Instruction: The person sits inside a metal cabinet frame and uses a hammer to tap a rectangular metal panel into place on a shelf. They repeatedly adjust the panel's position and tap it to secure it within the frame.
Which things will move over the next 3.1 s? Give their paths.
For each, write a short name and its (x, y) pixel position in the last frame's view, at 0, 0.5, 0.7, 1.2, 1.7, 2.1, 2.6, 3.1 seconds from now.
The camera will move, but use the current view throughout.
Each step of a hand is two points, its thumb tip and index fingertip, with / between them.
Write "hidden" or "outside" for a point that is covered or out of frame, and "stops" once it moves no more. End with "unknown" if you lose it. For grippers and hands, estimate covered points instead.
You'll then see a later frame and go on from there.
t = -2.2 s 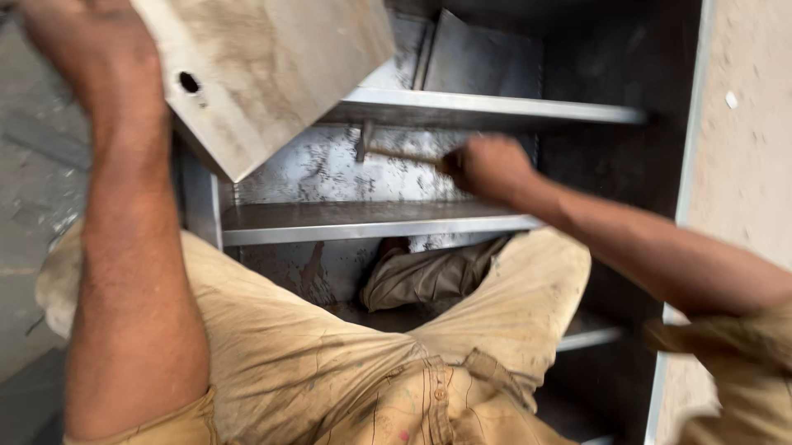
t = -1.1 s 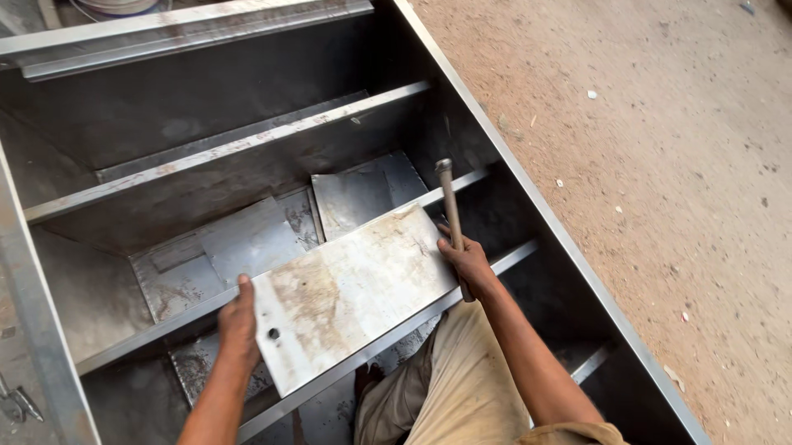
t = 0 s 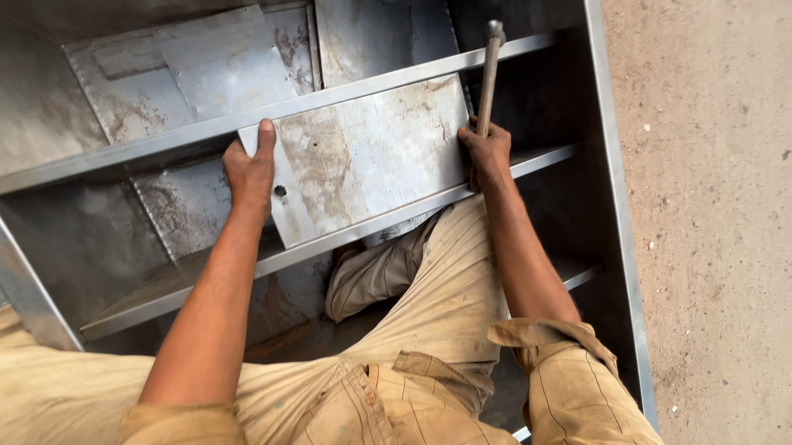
rectangular metal panel with keyhole: (361, 161) (411, 152) (419, 158) stops
hammer with wooden handle: (486, 93) (511, 5) (499, 46) (633, 14) (618, 68) (612, 69) (598, 37) (597, 33)
square metal plate with folded edge: (368, 37) (368, 37) (368, 37) (368, 37) (361, 44) (369, 36) outside (154, 155)
left hand: (271, 108)/(269, 122) (334, 205)/(330, 222) (329, 244)/(322, 279) (282, 64)/(271, 74) (340, 74)/(311, 70) (354, 53)/(340, 41) outside (190, 40)/(109, 69)
right hand: (458, 124)/(468, 112) (476, 61)/(481, 44) (469, 89)/(474, 77) (613, 59)/(612, 71) (603, 81)/(601, 85) (609, 86)/(606, 84) (596, 64)/(603, 76) (590, 52)/(603, 64)

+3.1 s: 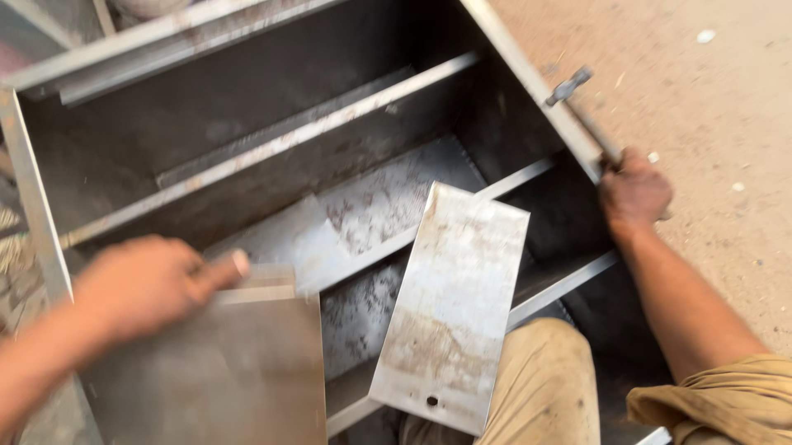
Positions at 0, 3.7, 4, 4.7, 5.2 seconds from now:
rectangular metal panel with keyhole: (450, 307) (450, 307) (450, 307) (158, 334) (83, 388)
hammer with wooden handle: (603, 142) (600, 160) (586, 145) (292, 441) outside
square metal plate with folded edge: (204, 368) (197, 441) stops
left hand: (236, 269)/(188, 299) (368, 373)/(344, 361) (414, 369)/(375, 355) (82, 375)/(78, 353) outside
right hand: (603, 159)/(623, 166) (603, 157)/(617, 160) (603, 162)/(617, 163) (358, 441)/(365, 410) outside

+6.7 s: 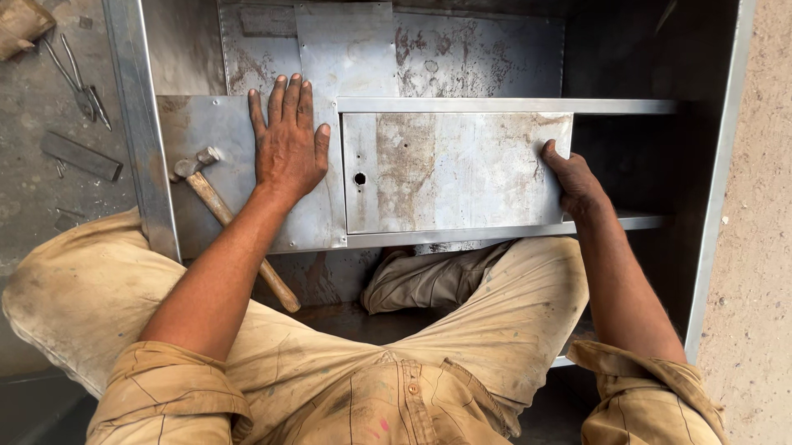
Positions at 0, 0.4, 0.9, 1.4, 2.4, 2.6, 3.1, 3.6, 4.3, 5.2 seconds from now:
rectangular metal panel with keyhole: (455, 172) (447, 172) (449, 171) (446, 169) (446, 172) (438, 172) (445, 171) (453, 167) (462, 173) (461, 172)
left hand: (326, 127)/(303, 84) (334, 133)/(305, 88) (336, 133)/(305, 88) (329, 128)/(301, 83) (328, 127)/(311, 88) (327, 126)/(309, 91) (328, 125)/(310, 89) (295, 129)/(291, 94) (310, 138)/(298, 102) (312, 145)/(296, 112)
right hand: (546, 141)/(541, 157) (520, 153)/(536, 148) (510, 188)/(535, 170) (514, 179)/(536, 165) (523, 178)/(538, 168) (522, 178)/(538, 167) (521, 177)/(536, 166) (528, 175)/(545, 164) stops

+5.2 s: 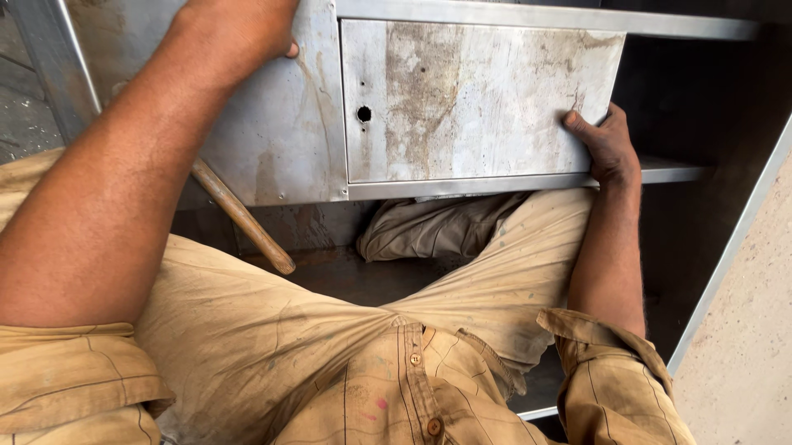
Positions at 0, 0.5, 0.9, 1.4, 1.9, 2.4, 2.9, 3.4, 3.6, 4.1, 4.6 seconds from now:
rectangular metal panel with keyhole: (474, 103) (474, 104) (475, 104) (475, 106) (474, 106) (474, 105) (480, 105) (486, 113) (484, 113) (487, 113) (481, 106)
right hand: (561, 116)/(573, 103) (567, 108)/(575, 107) (568, 107)/(591, 107) (568, 106)/(581, 104) (573, 103)/(579, 104) (568, 106)/(575, 103) (592, 94)/(592, 101) (621, 97)/(617, 108) (619, 96)/(615, 106) (615, 94)/(595, 102) (606, 92)/(590, 105)

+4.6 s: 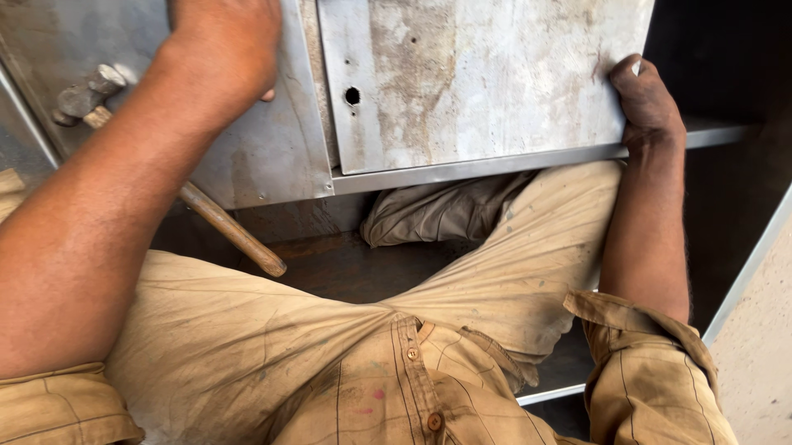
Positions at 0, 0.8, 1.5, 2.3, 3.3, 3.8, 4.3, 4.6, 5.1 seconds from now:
rectangular metal panel with keyhole: (480, 72) (482, 71) (475, 70) (468, 73) (479, 67) (480, 63) (476, 65) (475, 62) (445, 73)
left hand: (280, 79)/(241, 22) (298, 83)/(244, 6) (322, 114)/(243, 24) (290, 32)/outside unknown
right hand: (624, 44)/(606, 60) (616, 46)/(603, 54) (572, 70)/(585, 54) (568, 72)/(583, 57) (571, 68)/(590, 51) (574, 68)/(587, 51) (573, 66)/(595, 53) (576, 56)/(580, 51) (572, 62)/(582, 59)

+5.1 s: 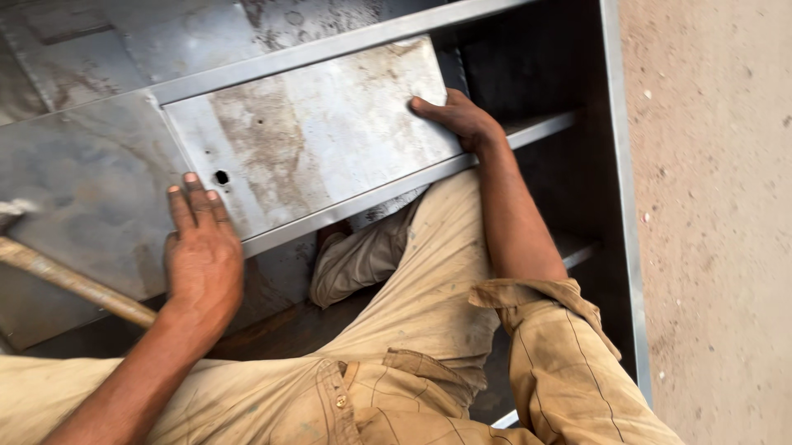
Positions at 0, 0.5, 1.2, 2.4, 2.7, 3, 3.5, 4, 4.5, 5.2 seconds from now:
rectangular metal panel with keyhole: (319, 138) (314, 139) (313, 135) (310, 152) (352, 120) (374, 115) (297, 152) (301, 146) stops
left hand: (216, 244)/(209, 191) (217, 233)/(209, 188) (235, 277)/(211, 198) unknown
right hand: (409, 103)/(429, 99) (407, 102)/(411, 100) (425, 89)/(414, 96) (411, 113)/(406, 131) (400, 102)/(393, 113) (402, 95)/(386, 113) (406, 87)/(402, 111) (407, 88)/(403, 113) (415, 88)/(409, 114) (420, 88)/(410, 115)

